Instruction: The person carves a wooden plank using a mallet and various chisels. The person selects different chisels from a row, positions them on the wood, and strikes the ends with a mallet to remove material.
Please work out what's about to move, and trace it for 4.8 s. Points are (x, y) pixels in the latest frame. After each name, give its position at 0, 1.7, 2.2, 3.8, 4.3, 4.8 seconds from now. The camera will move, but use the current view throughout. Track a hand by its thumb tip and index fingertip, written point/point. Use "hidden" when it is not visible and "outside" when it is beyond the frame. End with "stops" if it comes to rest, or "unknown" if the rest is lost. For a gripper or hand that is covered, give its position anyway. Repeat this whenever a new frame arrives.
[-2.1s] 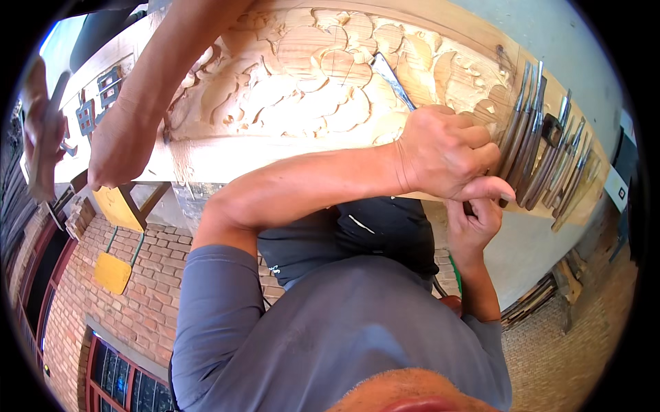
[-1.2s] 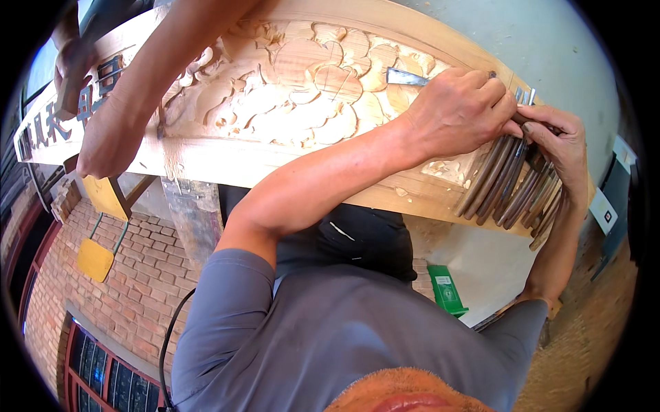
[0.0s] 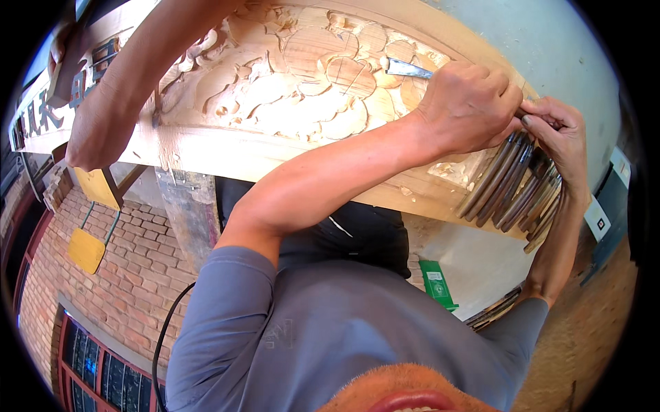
wide-bladed chisel with brown wooden handle: (470, 88) (491, 64) (484, 56) (494, 53) (485, 41) (488, 55)
left hand: (514, 122)/(500, 102) (498, 76)/(512, 51) (490, 75)/(501, 57) (503, 66)/(519, 44) (480, 53)/(510, 20) (505, 66)/(522, 46)

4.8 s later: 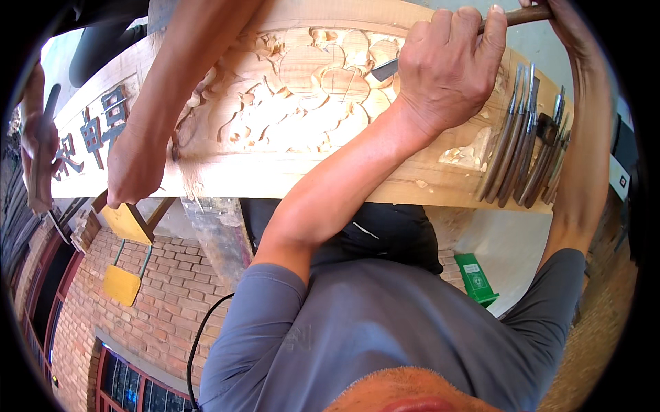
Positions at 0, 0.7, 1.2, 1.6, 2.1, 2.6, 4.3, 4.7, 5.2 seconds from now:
wide-bladed chisel with brown wooden handle: (464, 34) (495, 67) (480, 54) (478, 45) (472, 47) (468, 41) (486, 37) (466, 23) (458, 16)
left hand: (482, 40)/(490, 15) (507, 80)/(518, 69) (494, 66)/(496, 56) (486, 60)/(489, 48) (480, 58)/(492, 34) (483, 50)/(488, 32) (521, 53)/(508, 26) (498, 30)/(485, 5) (486, 15)/outside

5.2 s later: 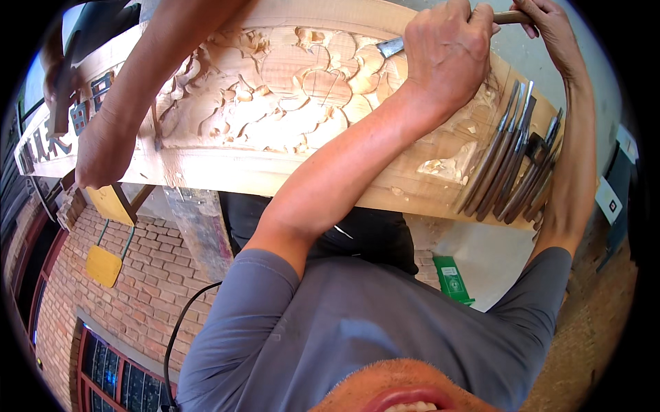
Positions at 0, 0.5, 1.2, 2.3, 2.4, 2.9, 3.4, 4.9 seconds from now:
wide-bladed chisel with brown wooden handle: (459, 26) (464, 21) (453, 25) (459, 36) (460, 36) (448, 26) (447, 29) (491, 78)
left hand: (488, 29)/(482, 9) (484, 24)/(481, 11) (470, 23)/(469, 19) (497, 42)/(479, 36) (498, 43)/(478, 36) (488, 25)/(475, 19) (486, 24)/(471, 19) (540, 132)/(513, 95)

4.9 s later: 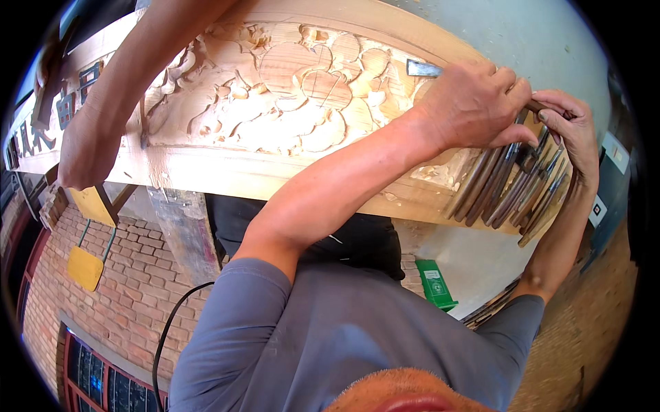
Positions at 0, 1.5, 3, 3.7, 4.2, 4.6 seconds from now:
wide-bladed chisel with brown wooden handle: (488, 87) (450, 56) (555, 182) (566, 196) (468, 192) (470, 200)
left hand: (534, 141)/(509, 104) (497, 62)/(480, 58) (330, 231)/(329, 228) (333, 216)/(326, 207) (333, 225)/(326, 216) (336, 230)/(327, 223)
right hand: (538, 108)/(530, 91) (506, 58)/(496, 52) (575, 203)/(572, 200) (545, 211)/(542, 204) (438, 214)/(432, 211) (442, 221)/(435, 219)

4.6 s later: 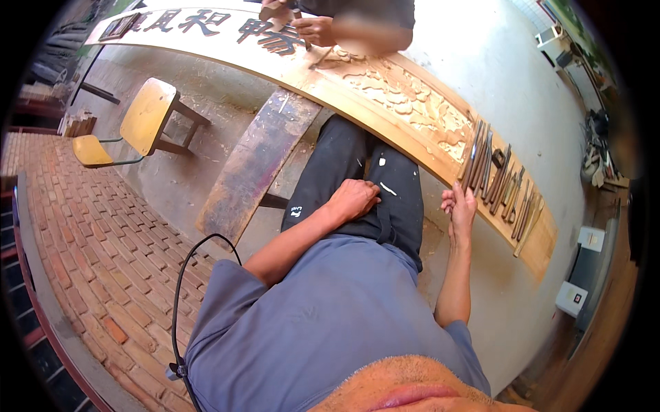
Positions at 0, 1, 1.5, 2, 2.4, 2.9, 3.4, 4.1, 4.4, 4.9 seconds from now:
wide-bladed chisel with brown wooden handle: (469, 158) (452, 149) (440, 145) (441, 133) (441, 131) (436, 130) (456, 126) (451, 116) (455, 117) (449, 111)
left hand: (378, 200)/(371, 196) (419, 116)/(421, 97) (423, 122)/(427, 113) (449, 154)/(452, 140) (455, 149)/(451, 137) (454, 149)/(448, 135) (468, 137)/(462, 125) (465, 121)/(459, 115) (466, 122)/(457, 117) (463, 118)/(452, 113)
right hand: (456, 180)/(451, 187) (441, 170)/(438, 177) (443, 166)/(439, 167) (454, 156)/(456, 134) (456, 156)/(455, 135) (452, 158)/(452, 138) (478, 146)/(474, 135) (474, 129)/(468, 123) (506, 113)/(487, 110) (507, 100)/(480, 99)

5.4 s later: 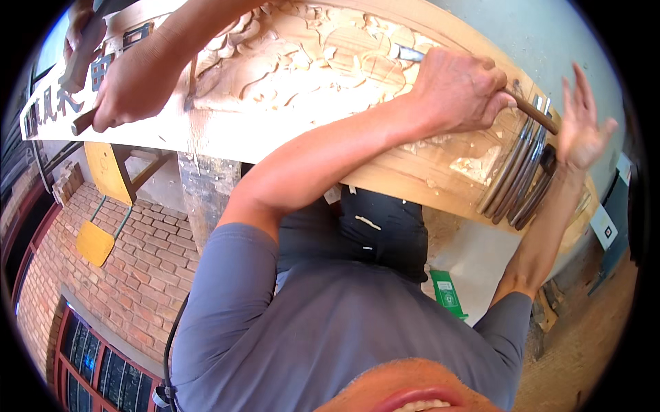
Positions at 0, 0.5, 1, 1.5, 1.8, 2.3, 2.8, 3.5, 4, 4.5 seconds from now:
wide-bladed chisel with brown wooden handle: (483, 80) (498, 93) (479, 50) (481, 39) (480, 41) (480, 40) (475, 40) (473, 50) (481, 37) (467, 26)
left hand: (505, 100)/(484, 86) (525, 125)/(510, 108) (513, 65)/(500, 56) (503, 49)/(494, 45) (502, 48)/(500, 35) (503, 46)/(495, 44) (499, 46)/(492, 44) (494, 56)/(489, 48) (490, 44)/(502, 26) (477, 36)/(487, 11)
right hand: (590, 92)/(540, 45) (542, 128)/(535, 110) (534, 61)/(522, 52) unknown

